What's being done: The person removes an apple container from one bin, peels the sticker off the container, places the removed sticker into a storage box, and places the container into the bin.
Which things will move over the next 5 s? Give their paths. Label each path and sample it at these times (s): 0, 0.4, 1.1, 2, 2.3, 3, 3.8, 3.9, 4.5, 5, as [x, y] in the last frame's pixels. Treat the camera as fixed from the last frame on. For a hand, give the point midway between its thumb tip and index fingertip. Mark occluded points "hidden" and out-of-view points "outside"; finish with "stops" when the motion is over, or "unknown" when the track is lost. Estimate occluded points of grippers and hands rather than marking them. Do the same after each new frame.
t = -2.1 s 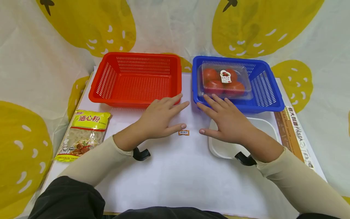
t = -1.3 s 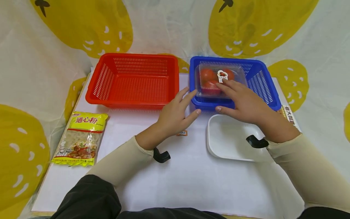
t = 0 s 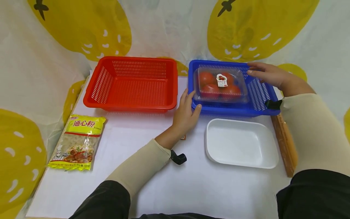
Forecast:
clear plastic clamshell container of red fruit: [221, 85] [221, 85] [220, 85] [221, 85] [221, 86] [223, 86] [235, 75] [237, 71] [238, 68] [225, 77]
white fruit label sticker: [222, 80] [222, 80] [221, 81] [221, 81] [221, 82] [223, 81] [235, 69] [238, 65] [239, 60] [226, 70]
left hand: [201, 97] [200, 98] [200, 98] [200, 99] [200, 99] [200, 98] [200, 98] [200, 98] [199, 101] [184, 100]
right hand: [253, 67] [246, 70] [241, 73] [241, 71] [241, 70] [243, 70] [259, 59] [263, 55] [266, 50] [252, 57]

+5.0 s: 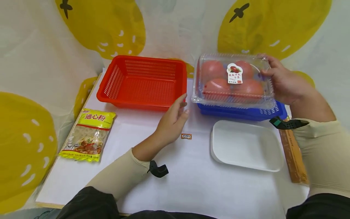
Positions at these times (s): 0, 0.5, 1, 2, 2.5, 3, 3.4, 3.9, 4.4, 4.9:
clear plastic clamshell container of red fruit: [234, 80] [213, 93] [193, 103] [151, 124] [141, 134] [140, 140] stops
white fruit label sticker: [235, 74] [214, 86] [195, 98] [152, 118] [142, 129] [141, 135] stops
left hand: [192, 101] [176, 85] [165, 84] [127, 105] [119, 115] [122, 119] stops
right hand: [261, 62] [240, 72] [223, 83] [180, 103] [169, 116] [168, 124] [168, 126] [169, 120] [159, 115] [145, 126]

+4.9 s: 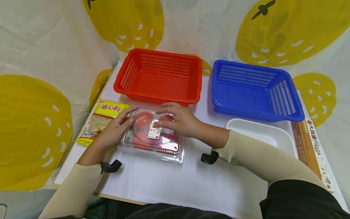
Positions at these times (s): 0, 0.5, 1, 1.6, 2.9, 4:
white fruit label sticker: [155, 130] [155, 130] [155, 130] [153, 126] [229, 130] [249, 148]
right hand: [160, 119] [158, 124] [159, 123] [159, 119] [238, 122] [252, 141]

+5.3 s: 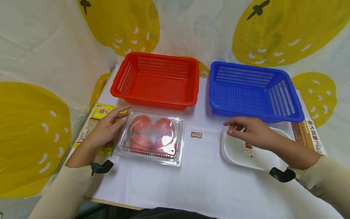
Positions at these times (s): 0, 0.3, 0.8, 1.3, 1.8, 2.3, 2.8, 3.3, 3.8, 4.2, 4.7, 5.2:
clear plastic clamshell container of red fruit: [151, 137] [151, 137] [151, 137] [151, 137] [151, 137] [150, 136] [150, 137] [151, 137] [153, 138] [158, 123] [166, 81] [159, 60]
left hand: [132, 113] [125, 106] [110, 89] [112, 83] [117, 85] stops
right hand: [230, 131] [217, 127] [198, 122] [183, 121] [178, 124] [178, 125] [177, 125] [179, 124] [182, 123] [192, 105] [204, 66] [191, 46]

